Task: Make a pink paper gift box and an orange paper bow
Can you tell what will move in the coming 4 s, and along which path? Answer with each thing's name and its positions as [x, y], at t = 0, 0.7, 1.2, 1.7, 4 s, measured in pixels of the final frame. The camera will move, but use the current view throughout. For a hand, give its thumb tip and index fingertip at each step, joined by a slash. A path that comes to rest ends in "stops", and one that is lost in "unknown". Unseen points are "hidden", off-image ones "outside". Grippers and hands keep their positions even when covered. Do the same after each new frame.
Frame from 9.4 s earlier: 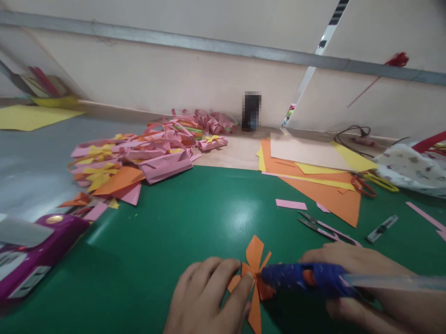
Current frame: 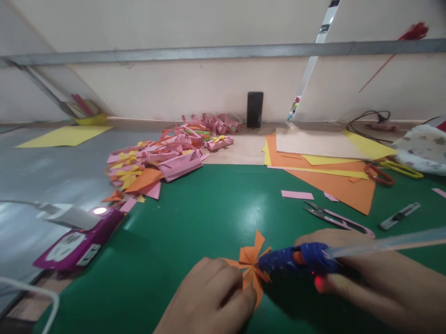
left hand: [242, 293]/[245, 300] [243, 319]/[246, 319] [255, 309]/[250, 290] [240, 284]/[259, 290] unknown
right hand: [318, 280]/[302, 276] [315, 274]/[301, 275] [318, 278]/[306, 282] [315, 276]/[301, 278] [313, 287]/[290, 270]

